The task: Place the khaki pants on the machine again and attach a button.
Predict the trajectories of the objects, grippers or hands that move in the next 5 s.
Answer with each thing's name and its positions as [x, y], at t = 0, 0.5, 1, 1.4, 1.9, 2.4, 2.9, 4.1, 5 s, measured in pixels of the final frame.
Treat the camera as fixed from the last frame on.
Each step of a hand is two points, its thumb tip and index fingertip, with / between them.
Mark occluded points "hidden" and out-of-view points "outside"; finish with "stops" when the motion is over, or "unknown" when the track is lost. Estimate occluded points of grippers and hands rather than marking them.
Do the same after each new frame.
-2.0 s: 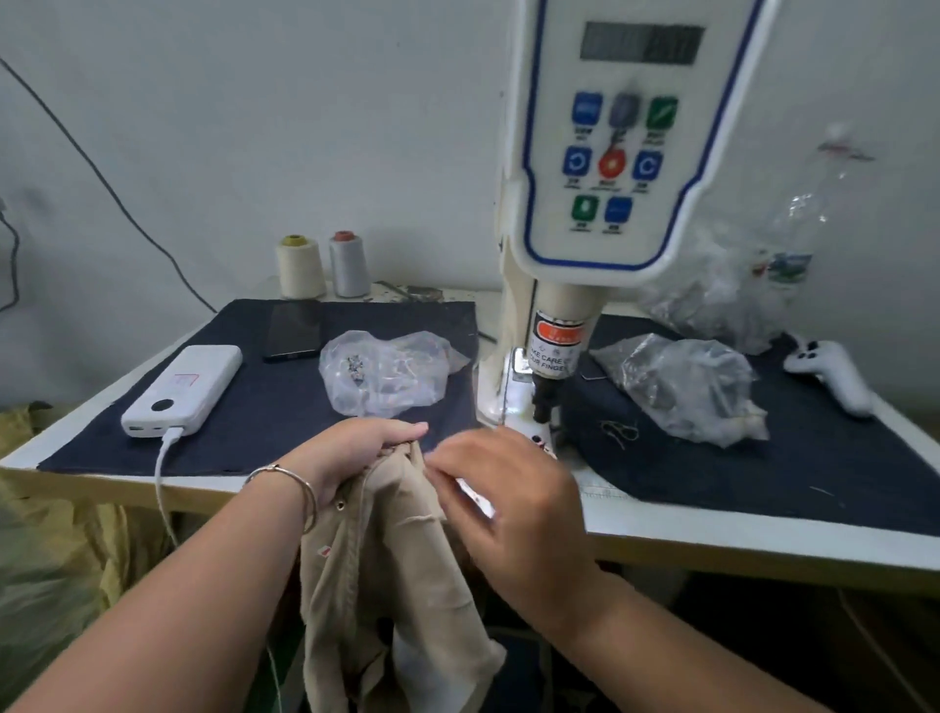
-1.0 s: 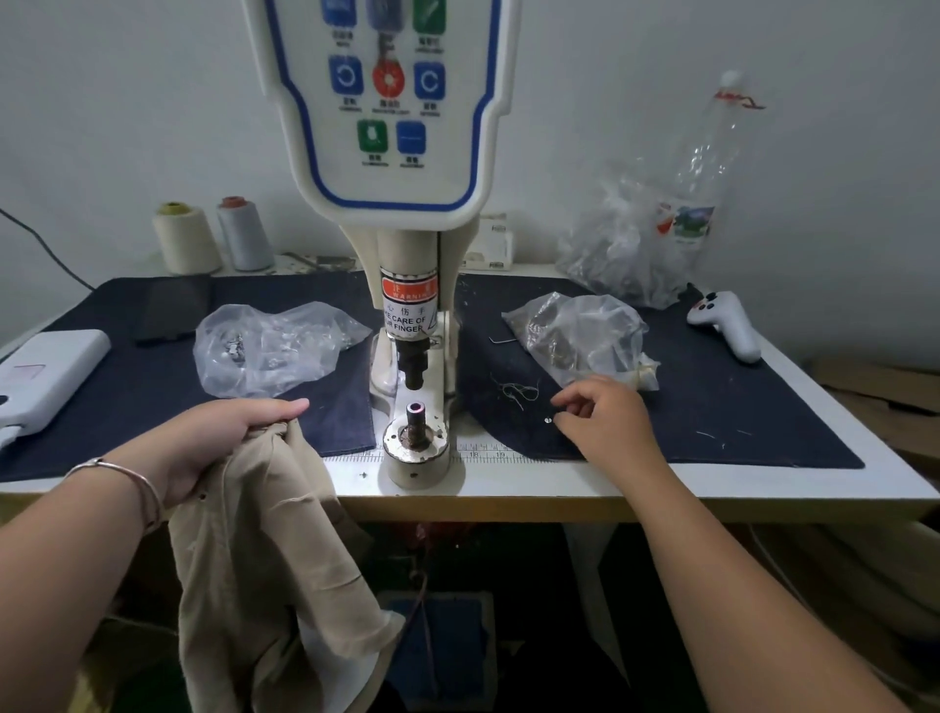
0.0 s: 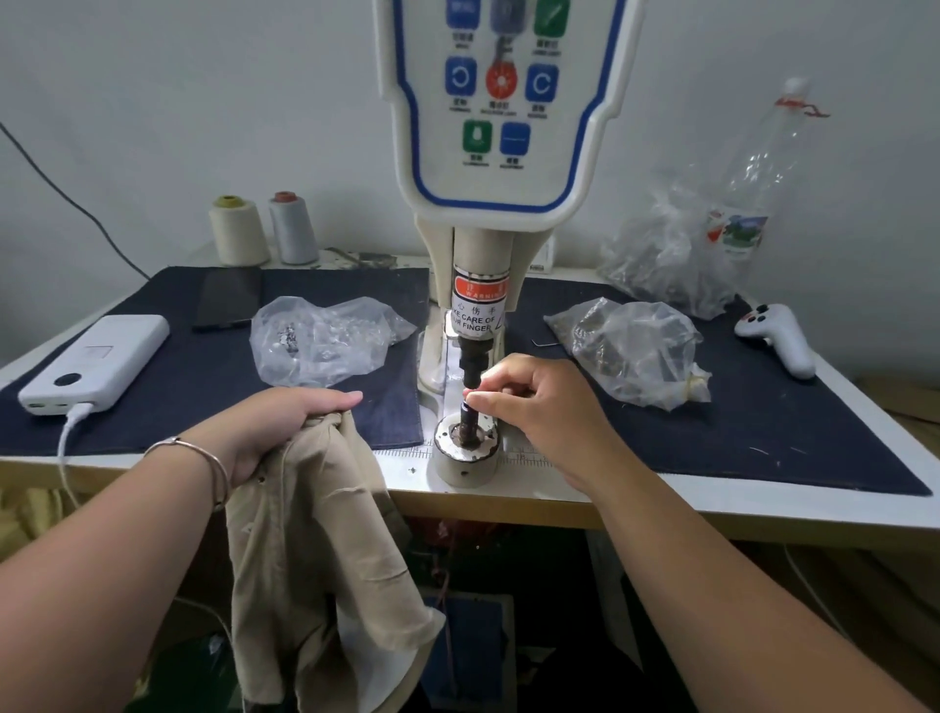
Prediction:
khaki pants: [323, 559] [323, 560] [316, 582] [398, 630] [542, 595] [485, 523] [481, 530] [471, 544] [470, 542]
left hand: [367, 402]/[350, 439] [366, 401]/[352, 436] [378, 429]/[365, 466] [384, 582]/[411, 560] [445, 502]/[463, 504] [428, 374]/[385, 411] [429, 394]/[377, 427] [433, 409]/[396, 449] [432, 400]/[383, 437]
right hand: [463, 396]/[470, 393] [470, 401]/[470, 401] [506, 452]/[493, 448] [446, 624]/[406, 564] [545, 448]/[522, 461] [515, 351]/[566, 393] [505, 379]/[560, 424] [543, 400]/[552, 443] [543, 392]/[550, 433]

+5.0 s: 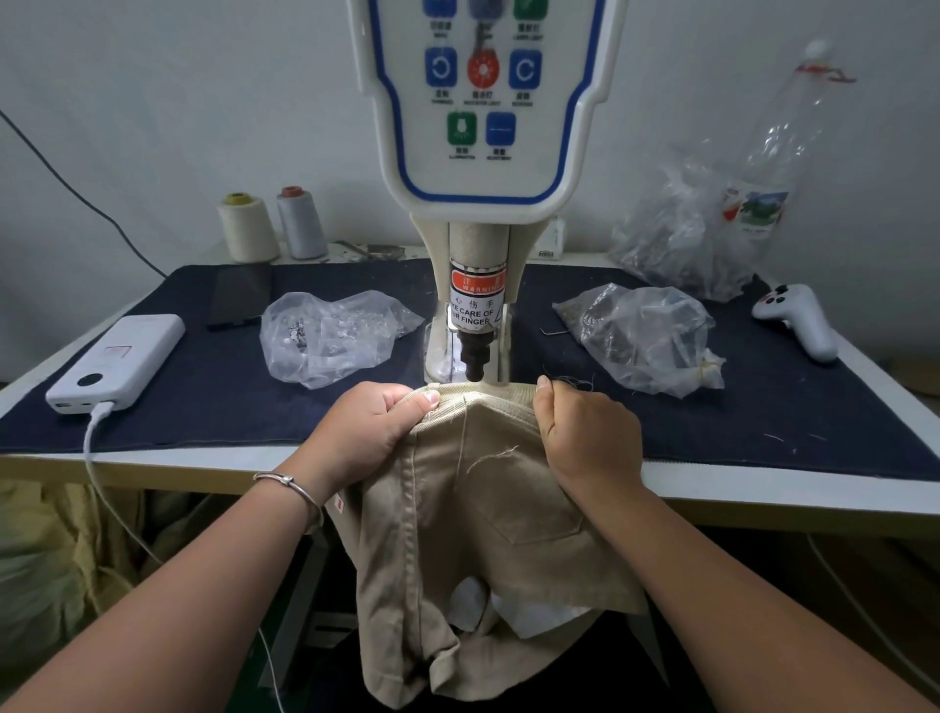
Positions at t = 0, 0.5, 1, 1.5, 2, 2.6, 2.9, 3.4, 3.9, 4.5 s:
khaki pants: [477, 532] [478, 532] [478, 529] [483, 557] [509, 619] [522, 673] [478, 665] [414, 577] [364, 526] [364, 521]
left hand: [436, 393]/[390, 430] [432, 392]/[393, 428] [429, 391]/[394, 428] [417, 387]/[420, 428] [403, 481]/[427, 474] [471, 555]/[495, 557] [448, 611]/[464, 570] [394, 453]/[409, 461] [393, 410]/[386, 436] [389, 413]/[381, 435]
right hand: [549, 382]/[557, 423] [549, 380]/[556, 424] [549, 387]/[558, 427] [520, 398]/[532, 426] [552, 425]/[580, 494] [608, 651]/[557, 596] [561, 549]/[527, 550] [599, 381]/[608, 417] [637, 348]/[630, 354] [643, 351]/[633, 360]

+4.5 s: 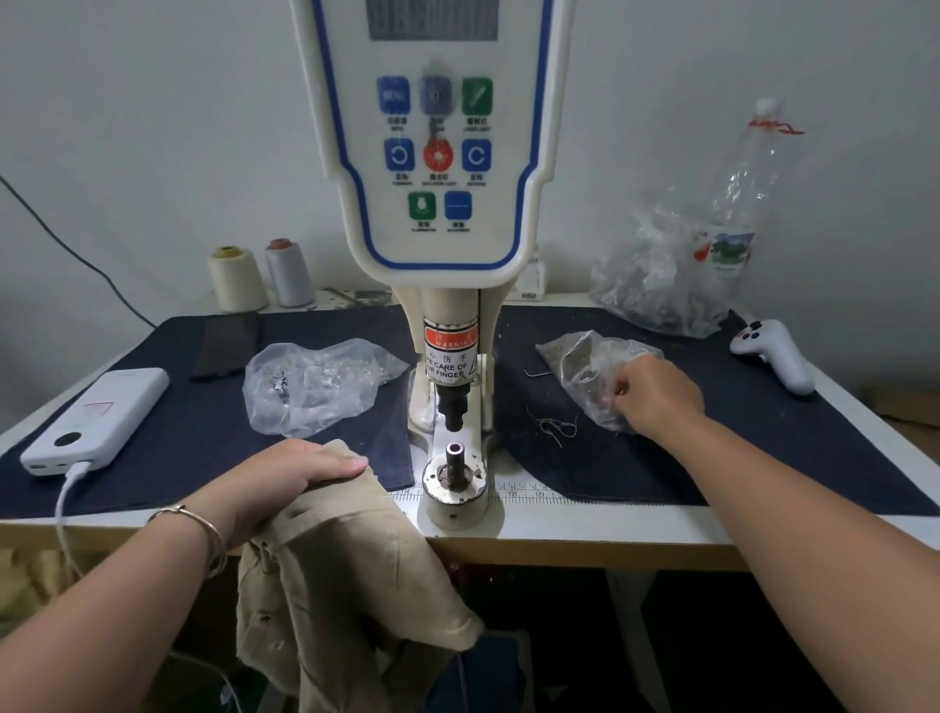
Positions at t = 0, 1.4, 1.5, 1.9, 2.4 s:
small metal button piece: hidden [532, 460] [530, 463] [532, 462] [465, 444]
right hand: [624, 391]/[615, 400] [536, 466]/[530, 461] [535, 474]/[527, 462] [537, 471]/[528, 459] [467, 445]/[462, 450]

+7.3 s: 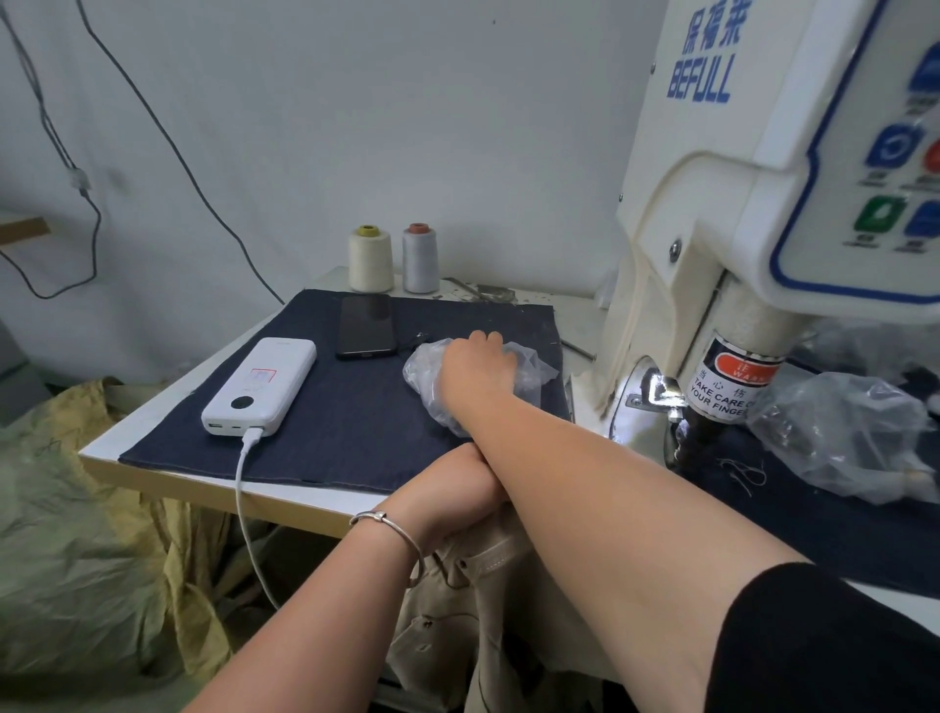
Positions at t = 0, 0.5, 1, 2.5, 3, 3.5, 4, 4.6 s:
khaki pants: hidden hidden [475, 647] [517, 619] [555, 673] outside outside [715, 672]
right hand: [453, 373]/[457, 351] [454, 368]/[455, 345] [449, 387]/[452, 400] [668, 476]/[672, 475] [764, 607]/[763, 605] outside [851, 689]/[737, 617] [728, 480]/[739, 530]

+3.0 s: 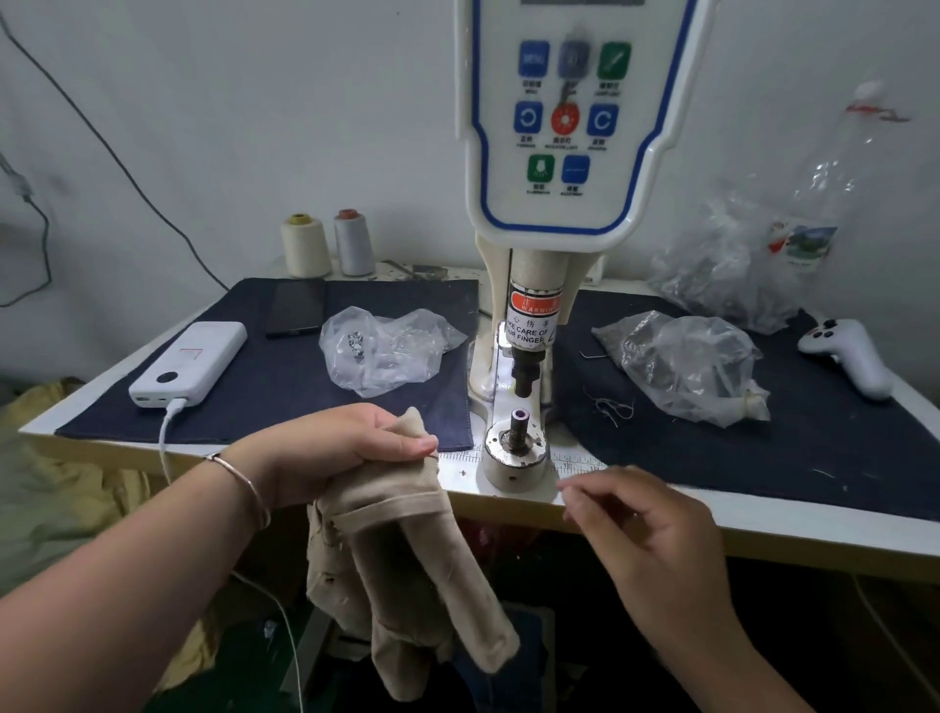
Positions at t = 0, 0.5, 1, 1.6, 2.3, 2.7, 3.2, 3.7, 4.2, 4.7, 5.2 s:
khaki pants: [399, 559] [474, 604] [548, 611] [540, 554] [512, 523] [510, 527] [508, 531] [506, 532] [495, 539] stops
left hand: [440, 454]/[412, 475] [469, 557]/[502, 537] [465, 524]/[486, 528] [481, 421]/[481, 448] [480, 386]/[438, 419] [485, 394]/[441, 425] [485, 402]/[436, 427] [484, 405]/[436, 432] stops
right hand: [563, 495]/[554, 489] [576, 667]/[515, 608] [601, 539]/[549, 506] [555, 402]/[561, 441] [542, 381]/[606, 406] [543, 392]/[609, 426] [538, 397]/[604, 428] [533, 391]/[596, 434] [540, 399]/[588, 441] [547, 395]/[585, 439] [547, 394]/[586, 440]

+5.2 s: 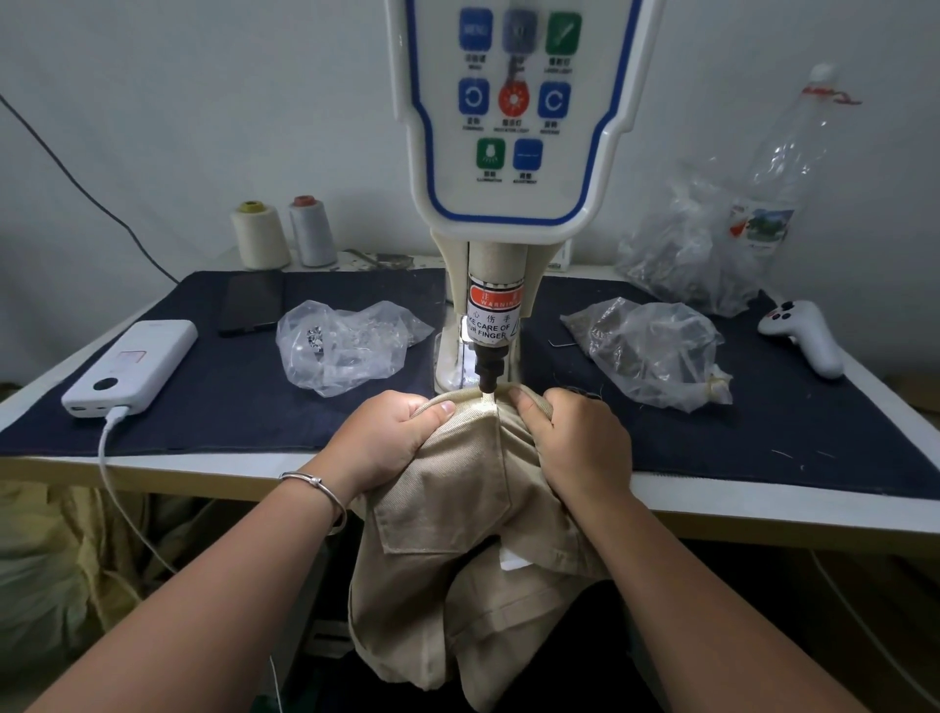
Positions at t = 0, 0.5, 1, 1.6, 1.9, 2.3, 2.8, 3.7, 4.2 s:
khaki pants: [470, 537] [465, 537] [494, 537] [486, 647] [594, 665] [535, 705] outside [511, 602] [468, 566]
left hand: [449, 404]/[406, 435] [444, 405]/[403, 436] [444, 394]/[412, 433] [441, 589]/[477, 545] [400, 678]/[435, 645] [584, 540]/[601, 559] [485, 586]/[516, 600] [438, 541]/[518, 469] [447, 457]/[452, 466]
right hand: [515, 388]/[554, 433] [522, 389]/[553, 436] [539, 397]/[539, 414] [473, 500]/[469, 494] [633, 470]/[617, 451] [598, 659]/[538, 572] [798, 645]/[623, 540] [580, 470]/[533, 453] [558, 417]/[570, 437]

